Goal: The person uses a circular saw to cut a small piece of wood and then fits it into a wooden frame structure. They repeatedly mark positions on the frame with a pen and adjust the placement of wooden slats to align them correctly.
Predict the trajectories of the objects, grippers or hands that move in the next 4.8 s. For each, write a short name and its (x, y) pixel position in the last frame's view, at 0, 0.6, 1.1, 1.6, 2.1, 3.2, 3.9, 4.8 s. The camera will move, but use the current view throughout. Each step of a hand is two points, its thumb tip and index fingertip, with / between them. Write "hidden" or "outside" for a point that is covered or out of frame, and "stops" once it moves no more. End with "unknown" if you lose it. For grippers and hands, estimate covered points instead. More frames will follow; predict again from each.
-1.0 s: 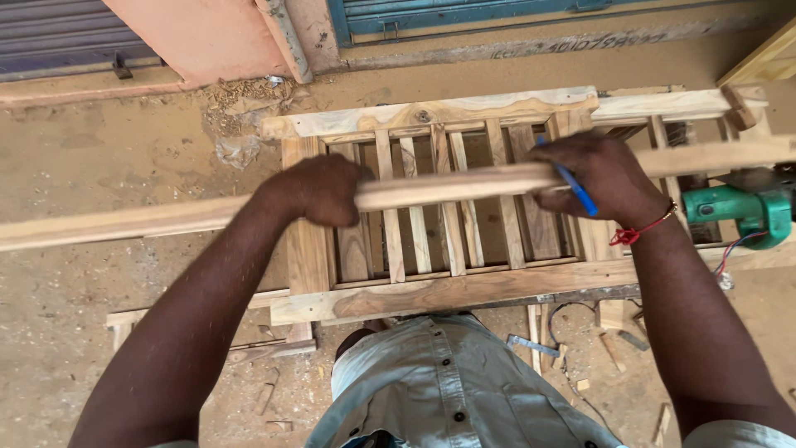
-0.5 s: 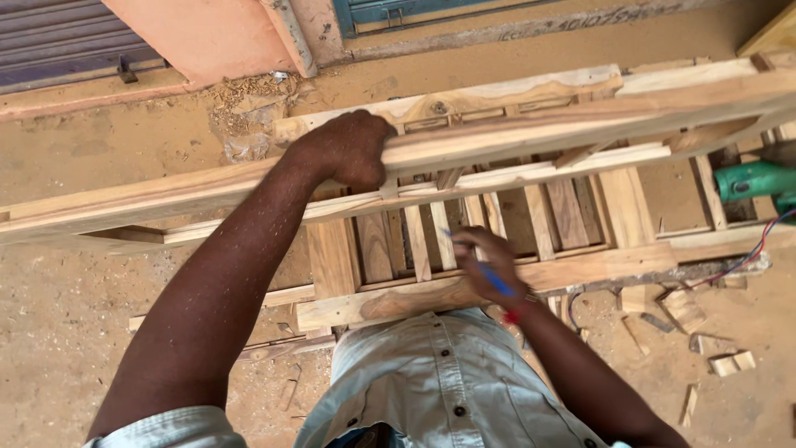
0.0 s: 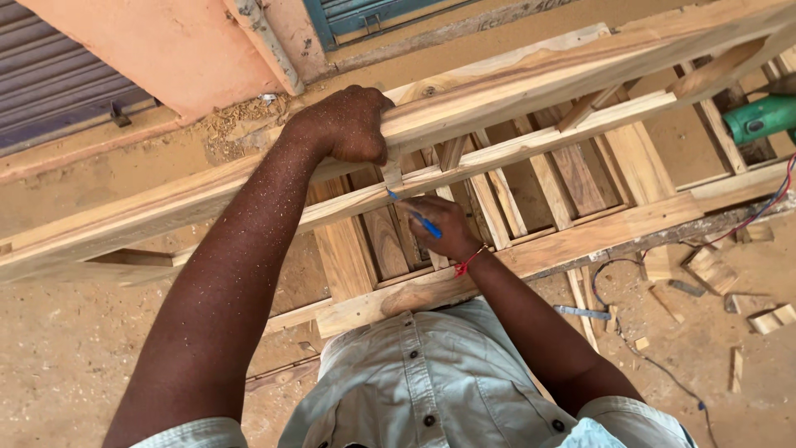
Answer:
long wooden frame with slats: (448, 122) (450, 107) (455, 94) (446, 85) (431, 95) (423, 97) (421, 102) (433, 145)
blue pen: (419, 218) (455, 195) (419, 183) (426, 177) (474, 178) (466, 183) (456, 179) (527, 138)
left hand: (376, 161)/(384, 125) (380, 157)/(383, 114) (412, 132)/(363, 78) (412, 128)/(366, 90) (428, 130)/(403, 84) (414, 132)/(402, 100) (413, 138)/(406, 98) (501, 116)/(491, 86)
right hand: (411, 219)/(401, 200) (442, 196)/(434, 179) (405, 184)/(397, 165) (417, 181)/(411, 160) (469, 177)/(454, 162) (456, 179)/(446, 171) (448, 176)/(443, 168) (525, 134)/(516, 124)

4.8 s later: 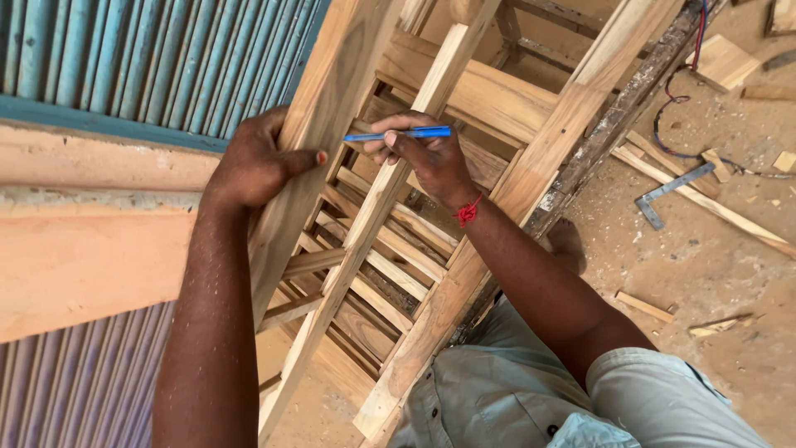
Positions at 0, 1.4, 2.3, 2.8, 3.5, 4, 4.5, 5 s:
long wooden frame with slats: (276, 243) (279, 250) (282, 186) (266, 146) (183, 157) (184, 147) (192, 108) (180, 85)
blue pen: (400, 134) (453, 155) (473, 185) (353, 290) (256, 307) (269, 294) (197, 330) (198, 336)
left hand: (328, 156)/(314, 122) (334, 179)/(319, 129) (213, 282)/(174, 205) (164, 346)/(164, 305) (139, 324)/(138, 289) (144, 327)/(140, 285) (160, 316)/(145, 263) (161, 312)/(147, 264)
right hand: (392, 136)/(378, 130) (441, 157)/(432, 153) (461, 195)/(452, 188) (344, 298)/(337, 287) (256, 308)/(236, 302) (262, 303)/(250, 296) (193, 340)/(180, 331) (199, 343)/(186, 336)

